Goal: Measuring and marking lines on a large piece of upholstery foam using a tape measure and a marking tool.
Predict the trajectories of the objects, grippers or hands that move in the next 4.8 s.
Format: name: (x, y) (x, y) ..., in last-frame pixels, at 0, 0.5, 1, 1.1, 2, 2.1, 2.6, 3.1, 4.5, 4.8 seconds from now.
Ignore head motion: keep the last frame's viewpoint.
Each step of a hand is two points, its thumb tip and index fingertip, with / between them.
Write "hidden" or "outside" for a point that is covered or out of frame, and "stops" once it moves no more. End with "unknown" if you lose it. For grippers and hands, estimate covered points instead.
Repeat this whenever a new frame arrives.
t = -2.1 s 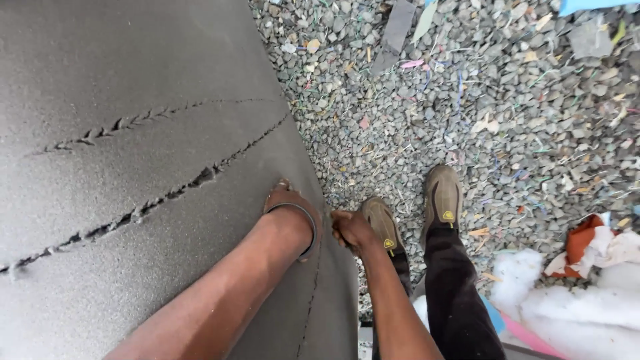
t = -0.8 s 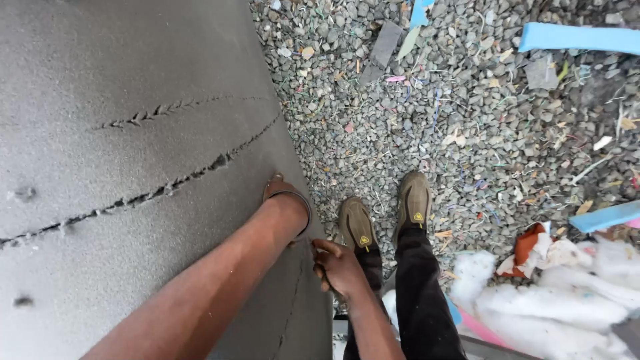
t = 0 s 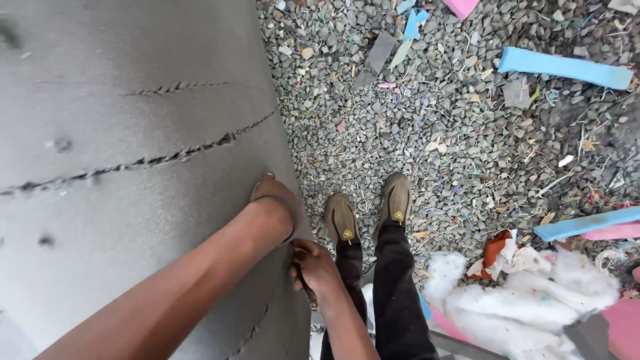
long thin metal blade: (304, 282) (300, 308) (294, 338) (296, 334) outside outside outside hidden outside outside
left hand: (291, 227)/(288, 207) (259, 288)/(261, 251) (255, 284)/(256, 253) (252, 284)/(255, 251) outside/(154, 319) outside/(148, 326) outside/(132, 334) outside outside outside
right hand: (297, 257)/(288, 246) (291, 271)/(290, 259) (283, 304)/(282, 286) (280, 312)/(282, 292) outside/(264, 333) outside outside unknown

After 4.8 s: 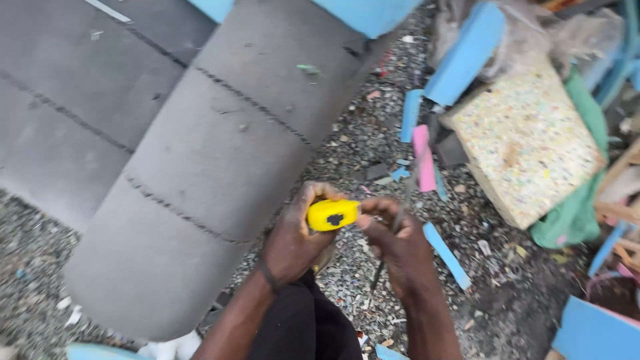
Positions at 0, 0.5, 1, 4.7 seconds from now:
long thin metal blade: (397, 222) (404, 160) (444, 89) hidden
yellow tape measure: (332, 214) (357, 198) (386, 150) (286, 157)
left hand: (341, 223)/(335, 199) (381, 204)/(371, 180) (385, 147)/(378, 155) (292, 140)/(283, 139)
right hand: (359, 220)/(361, 209) (375, 199)/(378, 191) (436, 121)/(434, 120) unknown

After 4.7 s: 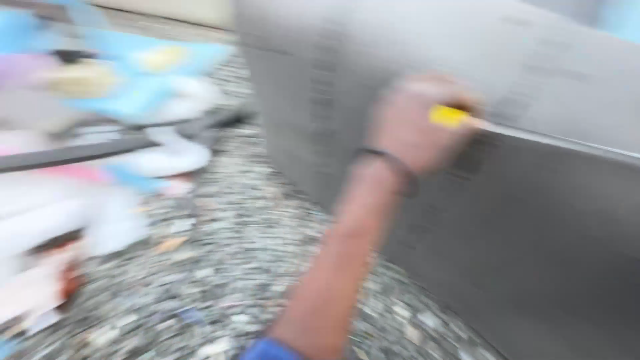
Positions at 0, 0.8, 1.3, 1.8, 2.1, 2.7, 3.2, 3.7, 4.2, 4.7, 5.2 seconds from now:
yellow tape measure: (449, 116) (456, 111) (460, 107) (456, 136) (452, 135) (461, 134) (455, 140) (451, 142) (470, 142) (454, 140) (448, 144)
left hand: (488, 116)/(485, 111) (473, 101)/(475, 92) (488, 113)/(481, 107) (488, 142)/(482, 135) (484, 147)/(486, 139) (490, 143)/(483, 141) (493, 144)/(492, 138) (485, 148)/(486, 133) (500, 144)/(496, 142) (489, 143)/(492, 135) (480, 146)/(485, 137)

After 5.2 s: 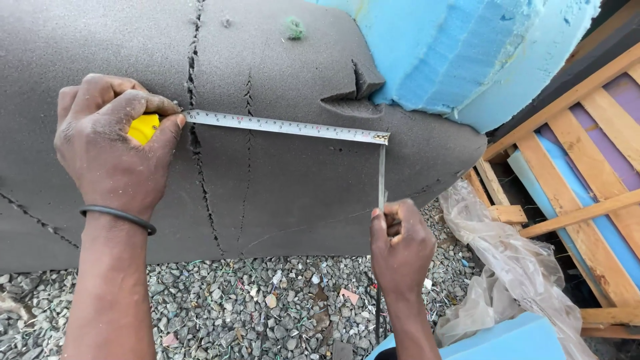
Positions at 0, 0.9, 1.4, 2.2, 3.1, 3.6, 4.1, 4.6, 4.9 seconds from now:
long thin metal blade: (381, 228) (378, 242) (349, 248) (325, 246) (331, 225) (285, 289) (340, 257) (341, 255) (343, 251)
yellow tape measure: (143, 128) (179, 213) (205, 222) (214, 218) (212, 225) (215, 224) stops
left hand: (177, 118)/(171, 108) (207, 208)/(203, 206) (216, 222)/(212, 222) (218, 218)/(216, 218) (216, 229)/(215, 226) (213, 226)/(218, 228) (212, 228)/(220, 226) (218, 227)/(222, 230) (220, 223)/(219, 224)
right hand: (380, 212)/(383, 218) (378, 234)/(388, 225) (333, 230)/(346, 228) (295, 246)/(303, 241) (326, 233)/(328, 231) (273, 273)/(270, 271) (334, 234)/(344, 233) (337, 228)/(342, 228) (337, 224)/(345, 225)

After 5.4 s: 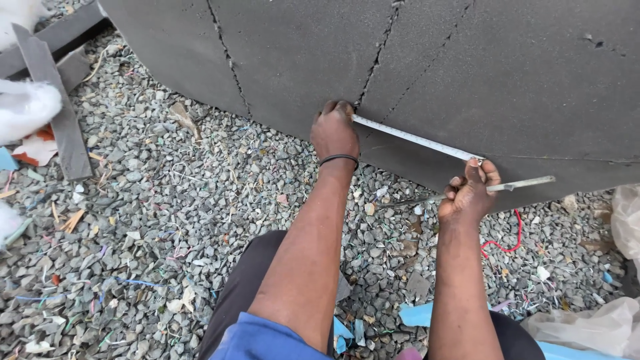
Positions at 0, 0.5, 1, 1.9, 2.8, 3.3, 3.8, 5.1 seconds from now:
long thin metal blade: (464, 194) (454, 200) (464, 196) (459, 194) (429, 223) (517, 152) (507, 163) (498, 160)
yellow tape measure: (346, 114) (348, 113) (346, 115) (345, 114) (342, 117) (341, 123) (328, 163) outside
left hand: (345, 118)/(348, 112) (350, 116)/(349, 119) (347, 116)/(347, 119) (349, 118)/(351, 120) (344, 122)/(353, 121) (336, 123)/(352, 125) (342, 135)/(340, 145) outside
right hand: (473, 161)/(485, 166) (464, 168)/(474, 174) (475, 165)/(473, 170) (459, 194)/(463, 193) (441, 207)/(445, 207) (514, 157)/(514, 152) (484, 156)/(507, 152) (466, 148)/(497, 150)

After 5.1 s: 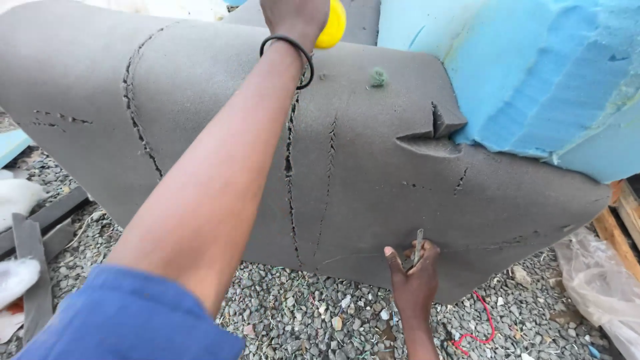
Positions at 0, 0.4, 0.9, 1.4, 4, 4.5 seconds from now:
long thin metal blade: (417, 254) (414, 255) (583, 116) outside outside outside
yellow tape measure: (331, 23) (325, 37) (327, 39) (329, 55) outside outside
left hand: outside/(316, 1) (353, 36)/(320, 23) (348, 44)/(323, 21) (350, 61)/(319, 42) outside outside
right hand: (389, 249)/(416, 245) (389, 247)/(415, 245) (541, 113)/(536, 113) outside outside outside

